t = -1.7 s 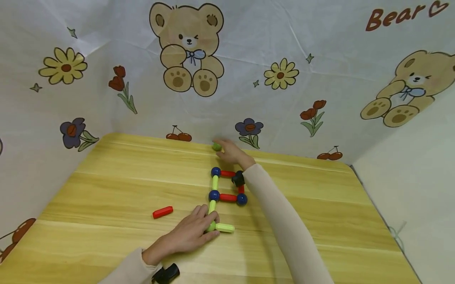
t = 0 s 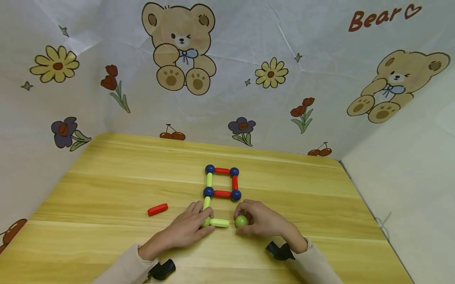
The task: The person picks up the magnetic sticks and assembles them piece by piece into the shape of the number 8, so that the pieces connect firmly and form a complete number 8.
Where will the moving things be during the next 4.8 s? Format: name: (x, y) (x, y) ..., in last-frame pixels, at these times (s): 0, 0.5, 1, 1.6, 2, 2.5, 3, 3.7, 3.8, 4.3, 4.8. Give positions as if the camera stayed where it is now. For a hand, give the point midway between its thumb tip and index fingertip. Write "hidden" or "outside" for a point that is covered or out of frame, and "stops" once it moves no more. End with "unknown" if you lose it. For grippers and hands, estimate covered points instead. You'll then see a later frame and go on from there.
red magnetic stick: (158, 209) (158, 209) (158, 209) (158, 209) (158, 209) (158, 209) (160, 208) (163, 205) (164, 204) (180, 199) (216, 204)
left hand: (215, 226) (215, 227) (215, 226) (215, 226) (215, 226) (212, 218) (170, 212) (169, 210) (171, 208) (187, 202) (224, 205)
right hand: (238, 226) (235, 225) (235, 226) (235, 227) (229, 211) (234, 198) (236, 195) stops

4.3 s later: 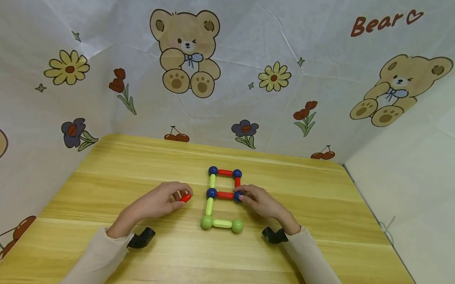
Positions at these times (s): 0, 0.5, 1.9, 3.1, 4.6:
red magnetic stick: (184, 200) (219, 204) (238, 211) stops
left hand: (191, 202) (227, 205) (242, 206) (244, 220) (218, 201)

